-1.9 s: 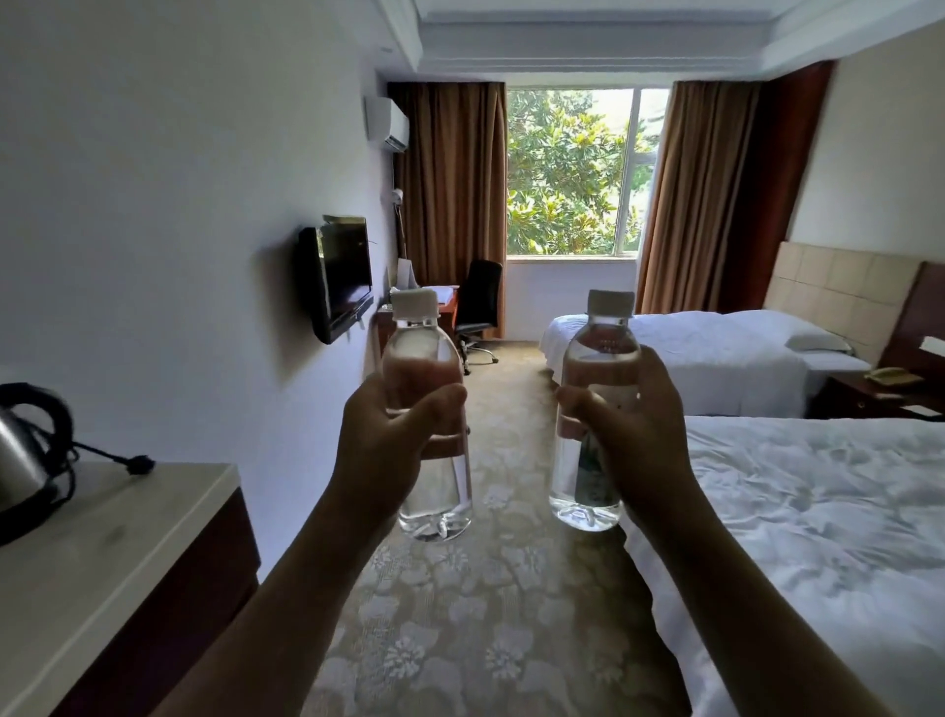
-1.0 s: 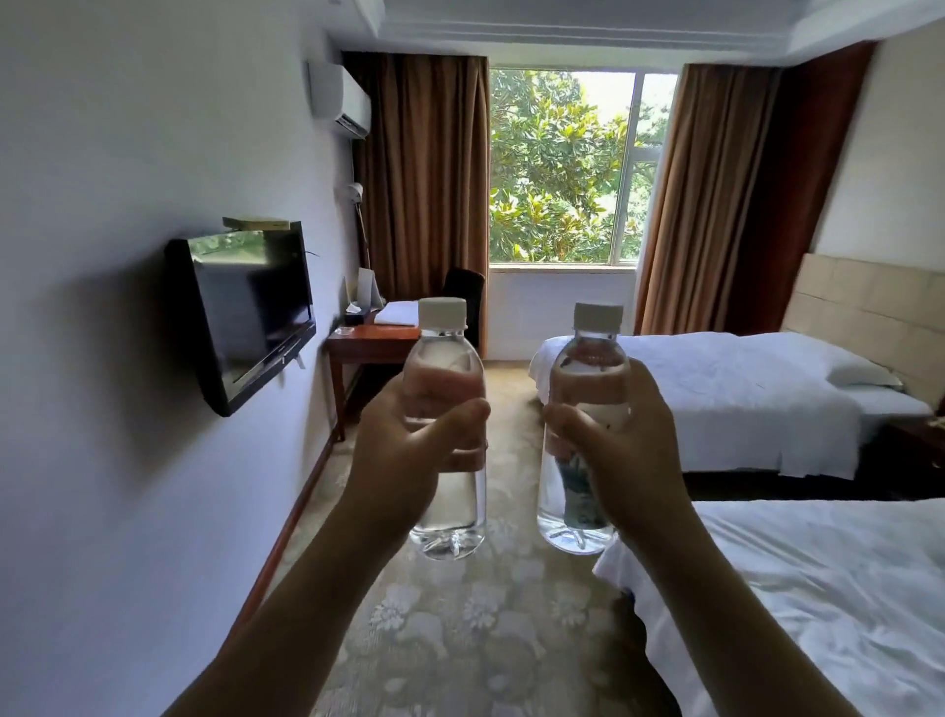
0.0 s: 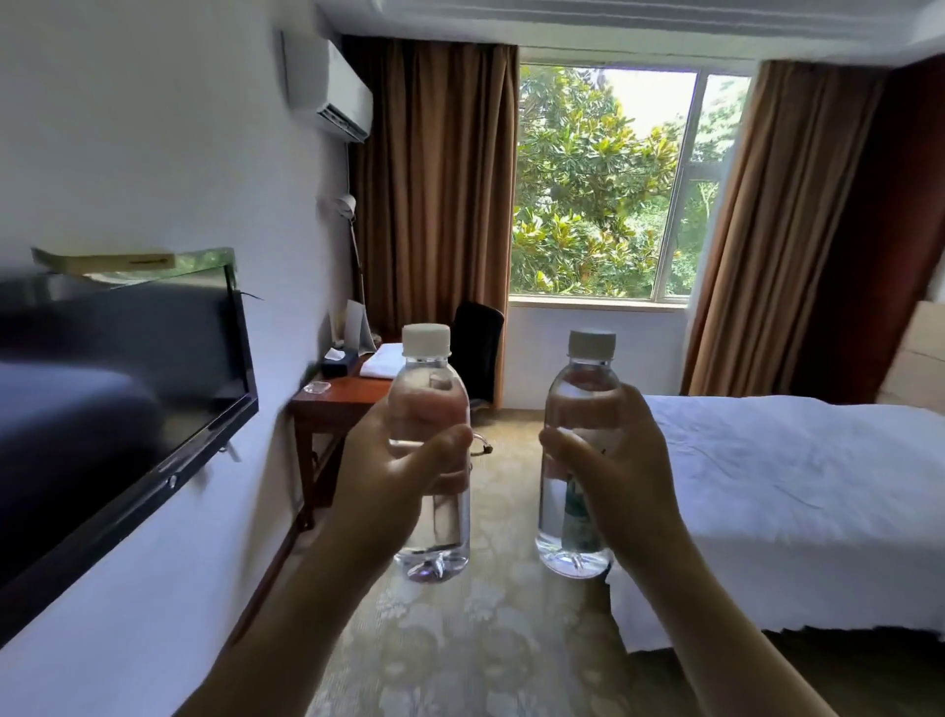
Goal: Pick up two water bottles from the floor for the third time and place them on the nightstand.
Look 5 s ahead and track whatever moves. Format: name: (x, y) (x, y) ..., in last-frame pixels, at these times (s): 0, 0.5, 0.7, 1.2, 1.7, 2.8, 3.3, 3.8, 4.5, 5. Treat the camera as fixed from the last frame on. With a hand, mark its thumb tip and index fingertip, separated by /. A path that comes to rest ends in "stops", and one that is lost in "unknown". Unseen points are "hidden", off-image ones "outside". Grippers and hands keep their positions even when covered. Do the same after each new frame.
clear water bottle with white cap: (430, 455) (466, 339) (501, 317) (638, 294) (757, 292) outside outside outside outside outside
clear water bottle with white cap: (582, 458) (547, 350) (568, 323) (701, 308) (806, 306) outside outside outside outside outside
left hand: (466, 427)/(460, 412) (486, 319)/(484, 314) (521, 298)/(514, 296) (655, 290)/(654, 286) (777, 295)/(785, 295) outside outside outside outside outside
right hand: (541, 433)/(565, 383) (522, 328)/(539, 307) (546, 306)/(558, 286) (688, 294)/(709, 285) (814, 307)/(855, 302) outside outside outside outside outside

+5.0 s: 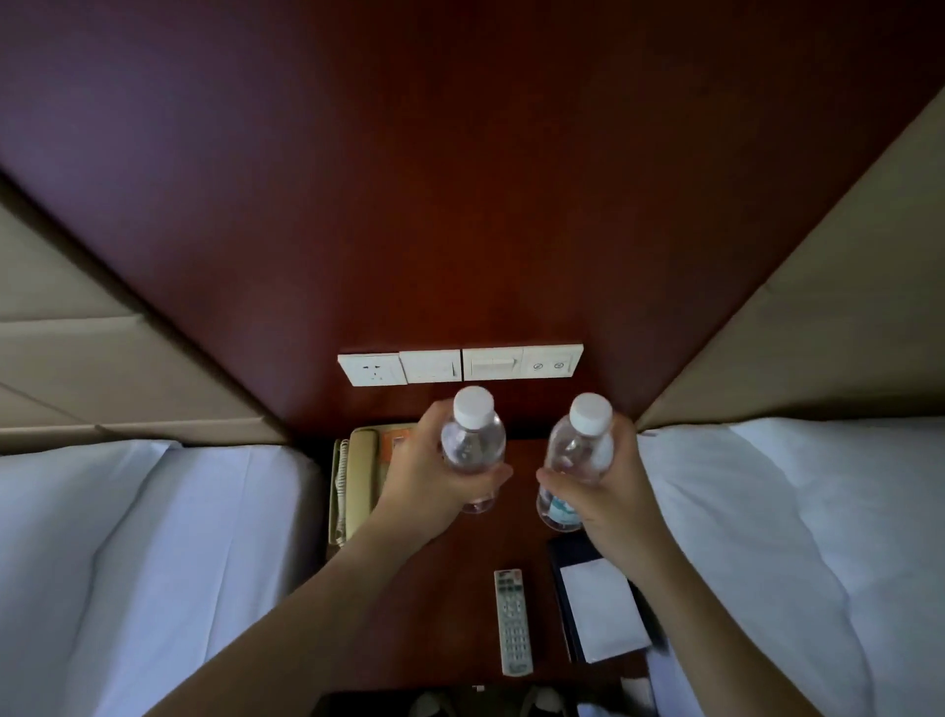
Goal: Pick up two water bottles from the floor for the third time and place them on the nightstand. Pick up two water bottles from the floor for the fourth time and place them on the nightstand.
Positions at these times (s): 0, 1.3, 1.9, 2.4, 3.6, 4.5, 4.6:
clear water bottle with white cap: (474, 451) (480, 457) (485, 442) (503, 438) (617, 393) hidden hidden
clear water bottle with white cap: (576, 463) (545, 461) (539, 438) (542, 435) (651, 390) hidden hidden
left hand: (510, 475)/(481, 420) (504, 478)/(480, 452) (500, 470)/(489, 449) (512, 472)/(508, 444) (624, 316)/(615, 280) unknown
right hand: (539, 479)/(571, 422) (523, 484)/(535, 454) (520, 469)/(528, 438) (525, 467)/(532, 435) (692, 299)/(714, 221) unknown

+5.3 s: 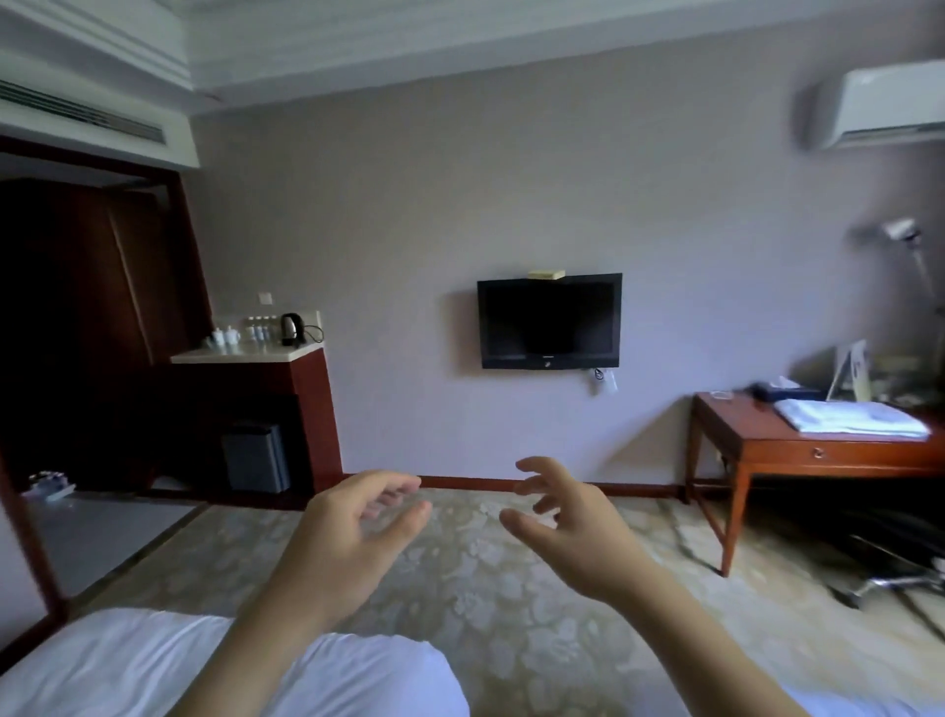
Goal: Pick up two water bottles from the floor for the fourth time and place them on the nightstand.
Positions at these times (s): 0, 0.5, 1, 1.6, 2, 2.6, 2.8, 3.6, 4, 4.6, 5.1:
left hand: (426, 510)/(426, 494) (442, 385)/(442, 372) (501, 349)/(496, 338) (477, 319)/(471, 315) (420, 305)/(412, 302) (346, 315)/(335, 311) (325, 314)/(320, 308) (218, 316)/(209, 314) (181, 322)/(172, 320) (109, 325)/(100, 323) (44, 325)/(36, 325)
right hand: (503, 513)/(510, 466) (473, 394)/(485, 373) (530, 352)/(537, 339) (495, 318)/(497, 310) (429, 306)/(427, 299) (349, 314)/(342, 307) (329, 310)/(322, 304) (226, 316)/(220, 309) (186, 321)/(180, 316) (117, 322)/(111, 318) (56, 323)/(54, 319)

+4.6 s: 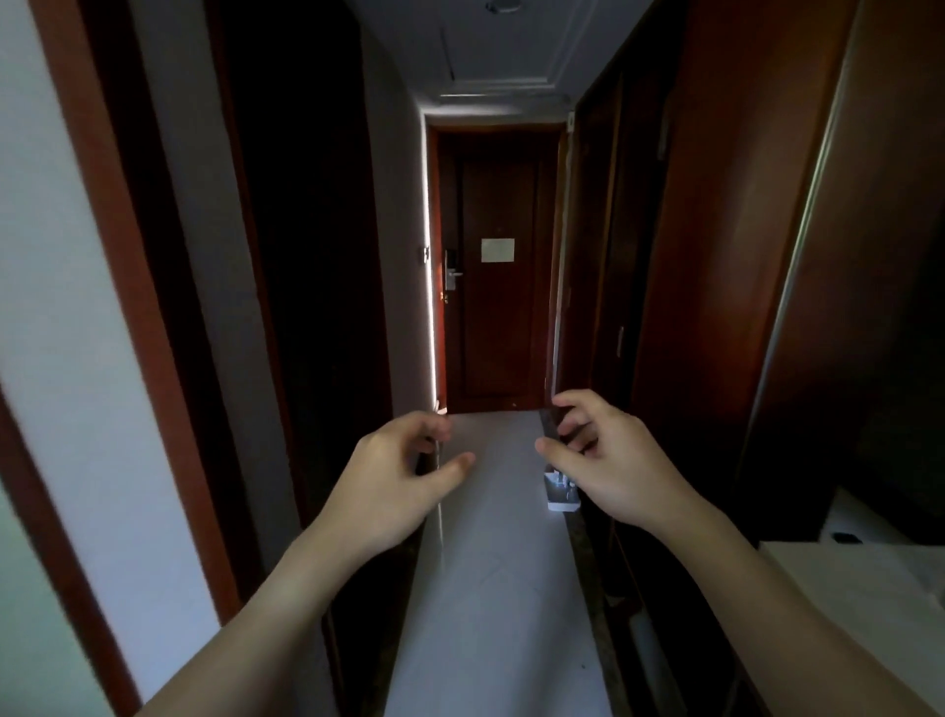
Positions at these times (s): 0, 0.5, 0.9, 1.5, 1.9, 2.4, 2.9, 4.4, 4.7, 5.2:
clear water bottle with white cap: hidden hidden hidden (558, 471) (558, 471) (558, 471) (558, 471) (561, 362) (559, 298) (564, 248)
clear water bottle with white cap: hidden hidden hidden (568, 469) (568, 469) (568, 469) (568, 469) (581, 383) (586, 319) (597, 268)
left hand: (469, 458)/(458, 429) (472, 326)/(468, 321) (504, 320)/(501, 313) (507, 289)/(505, 282) (513, 298)/(513, 292) (541, 332)/(542, 330) (551, 391)/(552, 387) (561, 367)/(563, 364) (562, 297)/(565, 298) (568, 242)/(573, 245)
right hand: (533, 443)/(545, 398) (513, 323)/(522, 309) (527, 314)/(534, 304) (524, 284)/(527, 278) (528, 294)/(532, 291) (552, 330)/(558, 333) (571, 395)/(575, 397) (573, 372)/(579, 369) (575, 300)/(579, 299) (577, 250)/(584, 249)

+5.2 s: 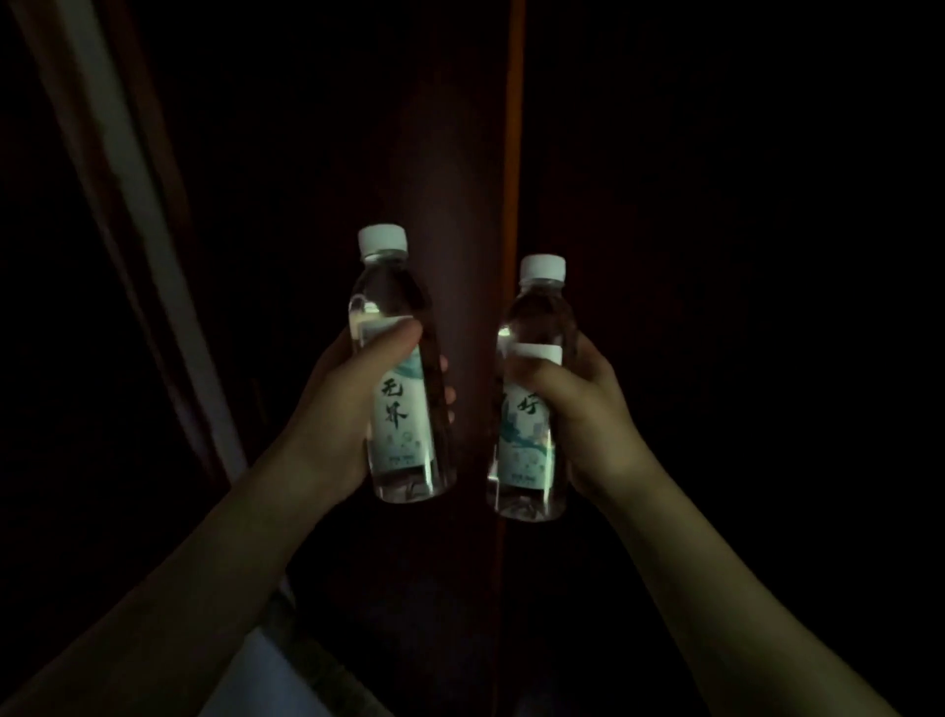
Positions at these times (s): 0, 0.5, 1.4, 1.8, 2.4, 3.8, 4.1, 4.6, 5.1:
clear water bottle with white cap: (399, 370) (928, 562) hidden hidden hidden hidden hidden hidden hidden
clear water bottle with white cap: (533, 392) outside hidden hidden hidden hidden hidden hidden hidden
left hand: (424, 327)/(434, 328) outside unknown
right hand: (506, 365)/(507, 340) outside unknown

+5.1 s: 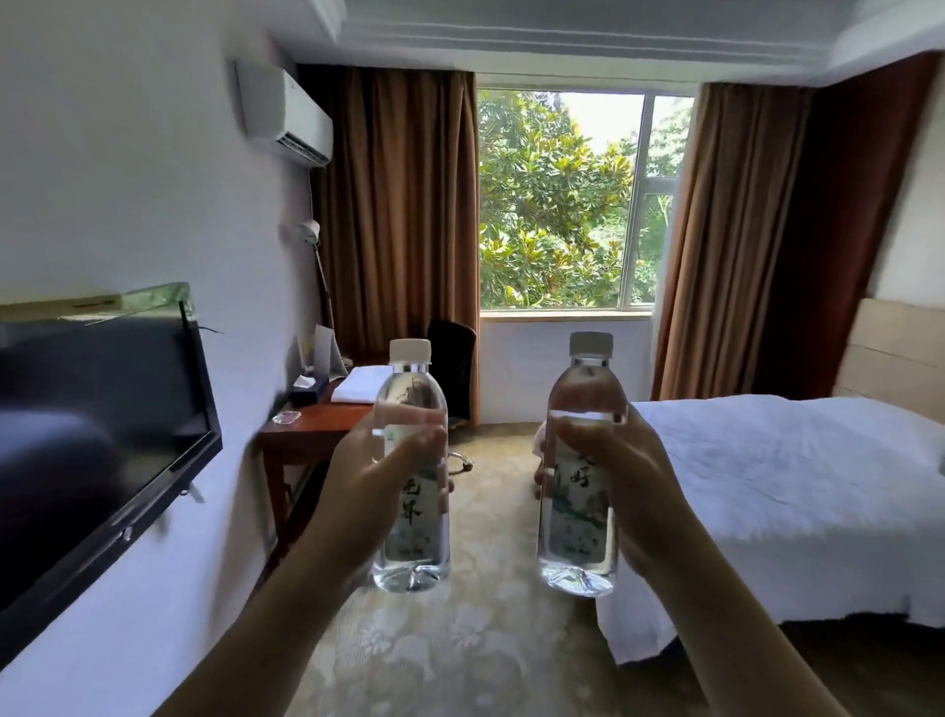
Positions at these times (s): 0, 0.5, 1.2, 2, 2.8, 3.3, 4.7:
clear water bottle with white cap: (411, 470) (453, 361) (565, 313) (745, 327) outside outside outside
clear water bottle with white cap: (583, 469) (534, 364) (630, 324) (813, 350) outside outside outside
left hand: (442, 437)/(438, 433) (473, 342)/(468, 350) (576, 303)/(579, 305) (756, 321)/(764, 321) outside outside outside
right hand: (555, 427)/(554, 421) (519, 344)/(524, 344) (624, 307)/(631, 310) (810, 335)/(832, 337) outside outside outside

